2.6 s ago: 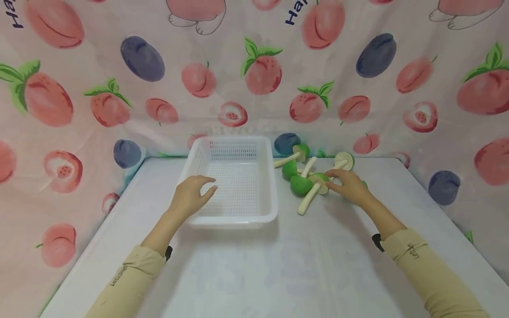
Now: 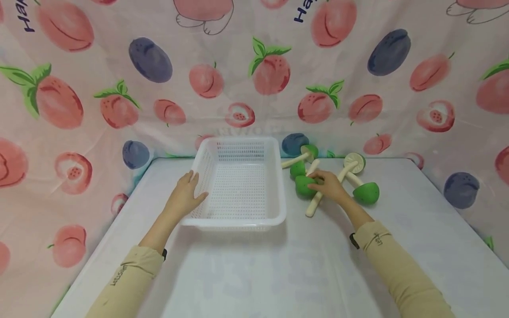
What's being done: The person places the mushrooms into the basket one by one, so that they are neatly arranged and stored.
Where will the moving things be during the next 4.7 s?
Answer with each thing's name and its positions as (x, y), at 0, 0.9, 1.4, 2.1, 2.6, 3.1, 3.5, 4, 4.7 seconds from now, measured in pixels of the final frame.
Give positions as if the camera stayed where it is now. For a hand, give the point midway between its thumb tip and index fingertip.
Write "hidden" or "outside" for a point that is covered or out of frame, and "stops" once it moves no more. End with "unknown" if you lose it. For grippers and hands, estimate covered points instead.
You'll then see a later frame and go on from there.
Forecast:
green-capped toy mushroom: (306, 181) (305, 175) (299, 173) (293, 169) (279, 160) (269, 170) (266, 171) (266, 165) (246, 152)
right hand: (309, 182) (309, 175) (302, 173) (295, 165) (284, 158) (273, 169) (272, 171) (277, 166) (257, 151)

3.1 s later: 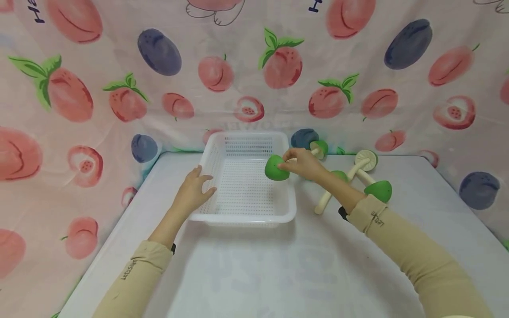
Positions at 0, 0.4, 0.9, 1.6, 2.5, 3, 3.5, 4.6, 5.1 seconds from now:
green-capped toy mushroom: (279, 167) (275, 168) (275, 161) (253, 148) (231, 146) (235, 159) hidden (235, 165) (235, 165)
right hand: (283, 166) (282, 168) (286, 162) (266, 147) (239, 154) (240, 161) unknown

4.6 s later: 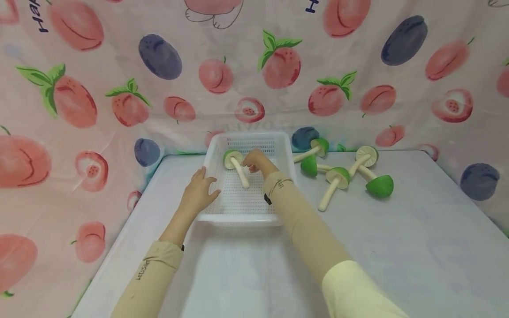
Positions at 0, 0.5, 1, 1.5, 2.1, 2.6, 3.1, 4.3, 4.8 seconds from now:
right hand: (246, 164) (246, 154) (252, 141) (254, 144) (275, 156) (308, 168) (336, 173) (339, 188) (333, 190)

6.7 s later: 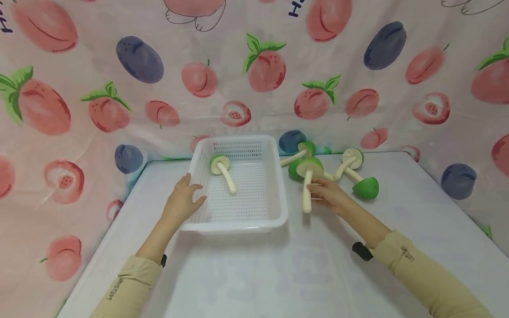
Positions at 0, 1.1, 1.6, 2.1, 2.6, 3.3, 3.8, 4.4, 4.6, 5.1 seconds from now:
green-capped toy mushroom: (309, 177) (279, 161) (267, 156) (259, 150) (253, 149) (239, 149) (234, 146) (241, 157) (241, 161) (238, 165)
right hand: (308, 184) (280, 172) (267, 166) (261, 157) (256, 155) (242, 158) (237, 156) (242, 165) (243, 169) (242, 172)

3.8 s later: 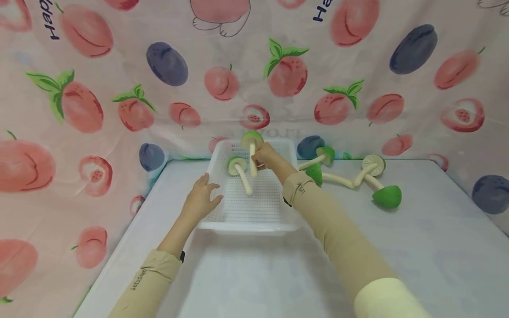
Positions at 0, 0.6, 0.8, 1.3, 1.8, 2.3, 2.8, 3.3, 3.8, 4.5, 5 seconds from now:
green-capped toy mushroom: (252, 148) (258, 159) (258, 163) (255, 167) (255, 169) stops
right hand: (254, 158) (258, 168) (260, 172) (258, 174) (265, 172) (260, 176) (258, 170) (256, 160) (255, 155) (268, 151) (295, 158)

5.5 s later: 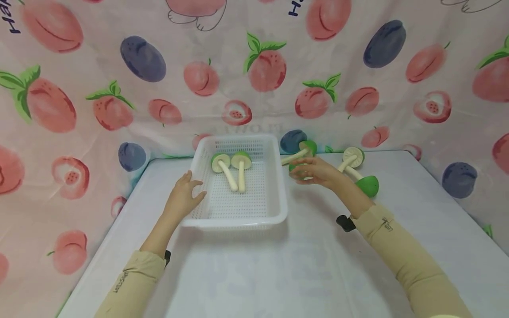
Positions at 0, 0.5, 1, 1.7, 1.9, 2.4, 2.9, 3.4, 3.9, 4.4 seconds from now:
green-capped toy mushroom: (299, 170) (299, 170) (299, 170) (299, 170) (299, 170) (305, 169) (304, 171) (303, 168) (303, 161) (300, 157)
right hand: (294, 166) (312, 170) (322, 169) (319, 165) (319, 165) (313, 168) (313, 171) (312, 168) (310, 164) (305, 161)

